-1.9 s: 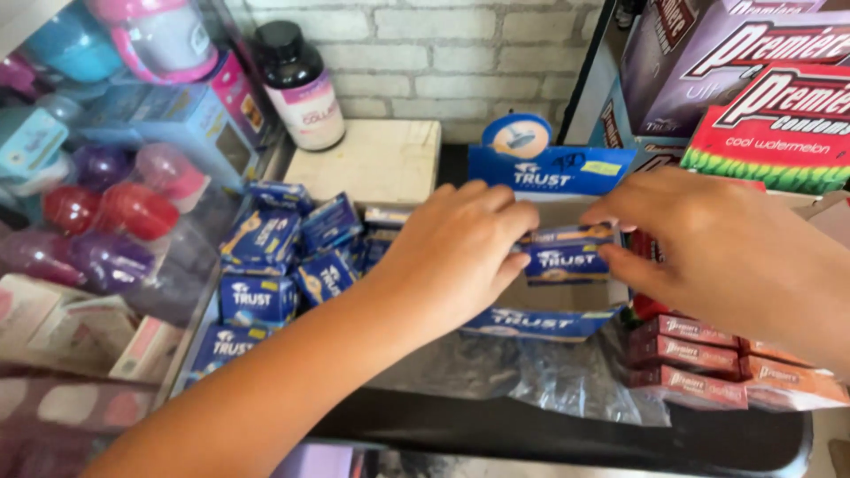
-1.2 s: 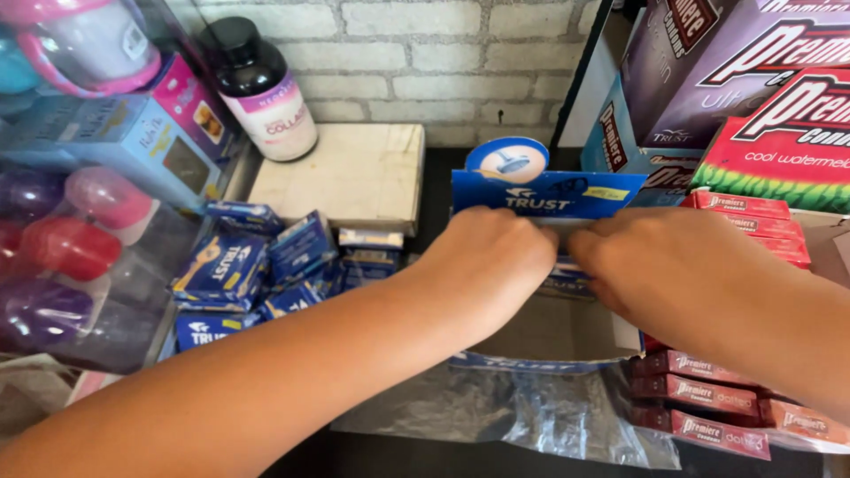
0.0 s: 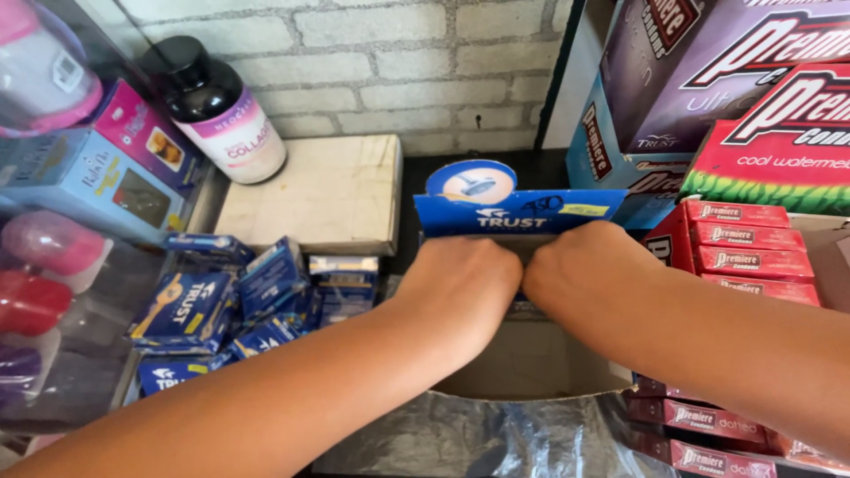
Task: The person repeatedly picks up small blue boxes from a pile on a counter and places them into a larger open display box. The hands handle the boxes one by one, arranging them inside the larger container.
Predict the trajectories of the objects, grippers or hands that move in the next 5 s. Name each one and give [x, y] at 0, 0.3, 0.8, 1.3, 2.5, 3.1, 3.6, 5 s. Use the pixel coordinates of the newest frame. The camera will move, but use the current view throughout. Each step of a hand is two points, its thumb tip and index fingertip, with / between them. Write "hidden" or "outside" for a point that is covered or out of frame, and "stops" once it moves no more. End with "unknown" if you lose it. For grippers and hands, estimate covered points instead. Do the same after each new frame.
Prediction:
small blue Trust box with orange graphic: [525, 308] [529, 303] [530, 288] stops
small blue Trust box with light-blue graphic: [143, 460] [143, 460] [143, 460] [143, 460] [103, 463] [126, 452] [226, 450] [392, 469]
left hand: [490, 287]/[483, 300] [491, 278]/[483, 292] [504, 355]/[482, 352] outside outside outside outside outside/[336, 477]
right hand: [575, 301]/[578, 303] [581, 296]/[573, 293] [586, 383]/[591, 347] outside outside outside outside outside/[405, 459]

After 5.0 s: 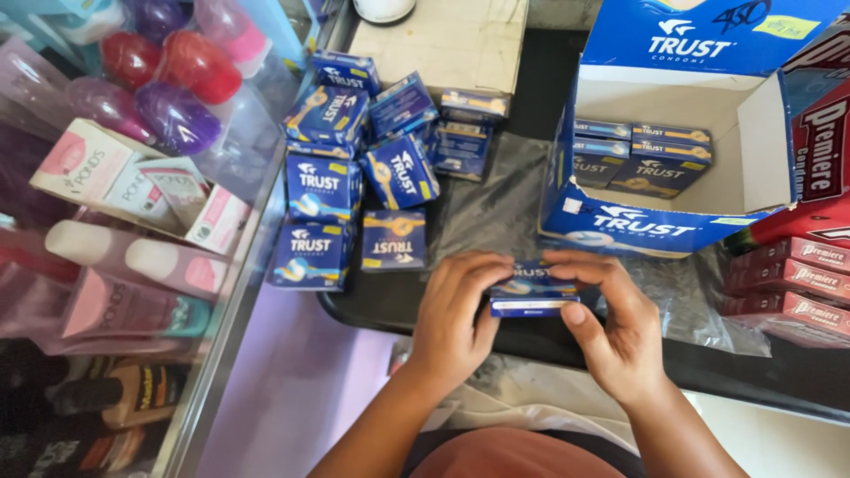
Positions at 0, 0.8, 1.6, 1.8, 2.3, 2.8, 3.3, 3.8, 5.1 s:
small blue Trust box with light-blue graphic: [534, 291] [521, 283] [521, 278] [524, 271] [525, 275] [518, 294] [511, 276] [517, 268] [636, 262]
left hand: [495, 302]/[505, 270] [500, 293]/[486, 264] [512, 298]/[499, 264] [505, 292]/[483, 260] [490, 286]/[472, 242] [492, 296]/[496, 265] [506, 333]/[492, 251] [492, 294]/[479, 241] [569, 280]/[580, 232]
right hand: [562, 305]/[560, 274] [574, 282]/[565, 257] [562, 288]/[570, 257] [555, 291]/[566, 261] [556, 296]/[573, 245] [557, 303]/[558, 271] [528, 323]/[531, 299] [565, 292]/[571, 271] [670, 305]/[699, 230]

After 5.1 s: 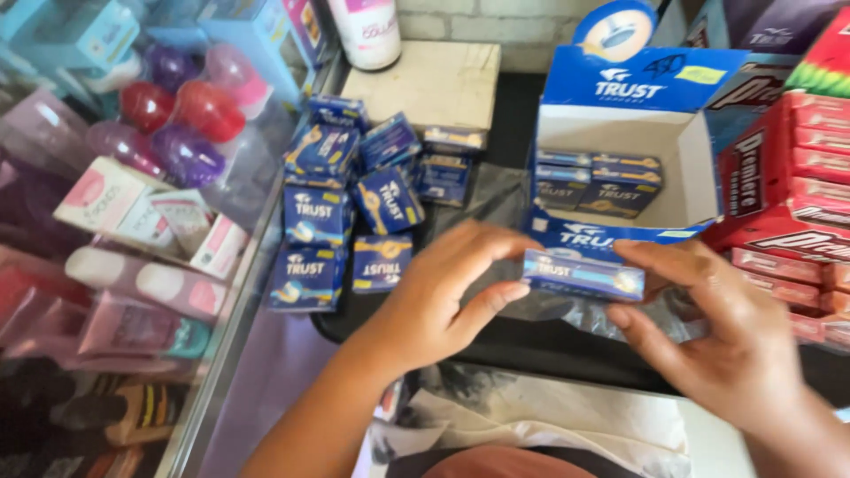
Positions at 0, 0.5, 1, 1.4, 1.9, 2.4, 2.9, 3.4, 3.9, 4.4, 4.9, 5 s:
small blue Trust box with light-blue graphic: [583, 275] [650, 170] [617, 143] [588, 160] [574, 165] [568, 169] [575, 167] [552, 194] stops
left hand: [524, 290]/[531, 248] [591, 187]/[589, 145] [575, 148]/[578, 88] [580, 168]/[564, 131] [561, 171]/[549, 160] [561, 178]/[544, 176] [568, 179]/[560, 163] [585, 211]/[576, 193] [411, 329]/[403, 317] [274, 322]/[257, 286] [271, 318]/[232, 277] [270, 320]/[229, 281]
right hand: [617, 314]/[634, 247] [712, 193]/[704, 138] [663, 157]/[657, 124] [619, 190]/[620, 165] [590, 192]/[597, 172] [594, 194]/[597, 172] [594, 194]/[600, 176] [621, 239]/[612, 215] [469, 326]/[458, 303] [299, 326]/[272, 283] [304, 315]/[286, 264] [302, 314]/[287, 261]

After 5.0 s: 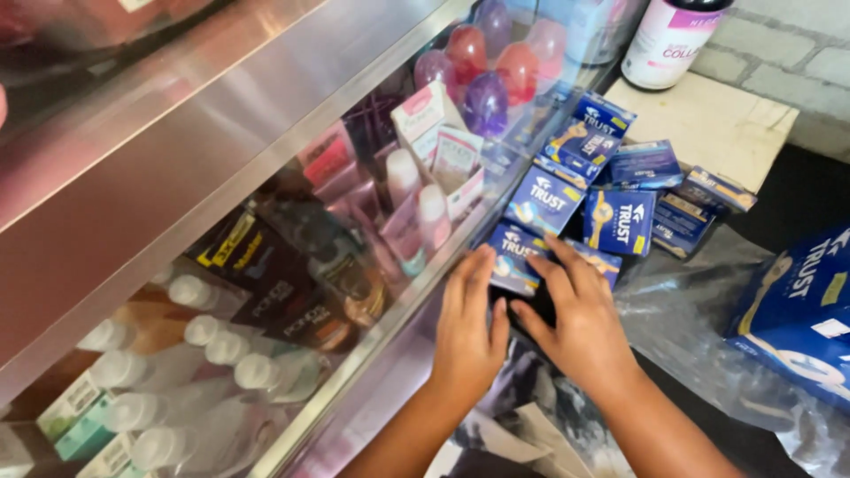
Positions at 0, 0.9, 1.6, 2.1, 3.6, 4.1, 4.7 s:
small blue Trust box with light-blue graphic: [517, 258] [524, 254] [545, 269] [696, 360] [745, 411] [749, 399] outside
left hand: [498, 301]/[487, 251] [504, 298]/[491, 253] [521, 311]/[512, 269] [654, 375]/[674, 336] [684, 392]/[727, 367] [710, 388]/[726, 344] outside
right hand: [518, 307]/[535, 255] [525, 298]/[545, 246] [550, 320]/[578, 268] [694, 408]/[741, 370] [761, 450]/[796, 418] [751, 446]/[787, 421] outside

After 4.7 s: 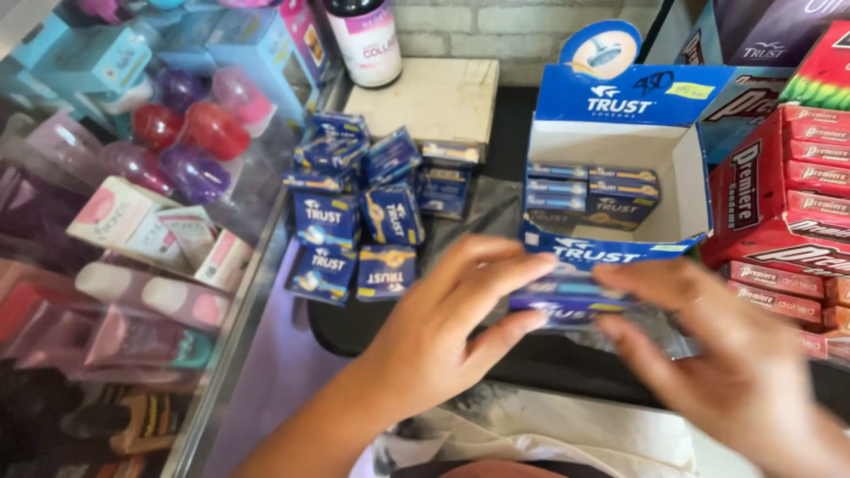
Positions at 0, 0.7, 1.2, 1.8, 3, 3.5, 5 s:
small blue Trust box with light-blue graphic: [568, 297] [602, 174] [569, 175] [548, 195] [548, 202] [553, 214] hidden
left hand: [537, 320]/[546, 259] [566, 186]/[560, 162] [547, 212]/[541, 181] [553, 245]/[507, 220] [553, 261]/[503, 225] [544, 250]/[520, 212] [347, 306]/[344, 301]
right hand: [606, 330]/[617, 273] [651, 213]/[620, 175] [597, 222]/[597, 204] [579, 225]/[570, 206] [591, 225]/[582, 213] [582, 218]/[581, 199] [403, 284]/[404, 276]

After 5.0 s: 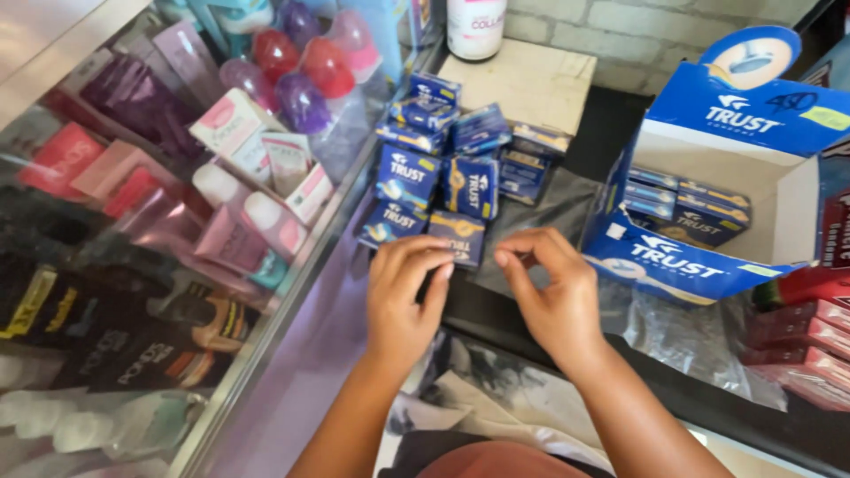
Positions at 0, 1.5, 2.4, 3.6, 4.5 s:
small blue Trust box with orange graphic: [456, 239] [459, 247] [558, 270] [561, 259] [562, 259]
left hand: [446, 265]/[446, 259] [427, 263]/[427, 245] [543, 281]/[535, 240] [534, 269]/[526, 240] [536, 265]/[533, 223]
right hand: [501, 255]/[504, 247] [467, 271]/[481, 241] [583, 276]/[601, 258] [582, 284]/[611, 258] [563, 295]/[618, 239]

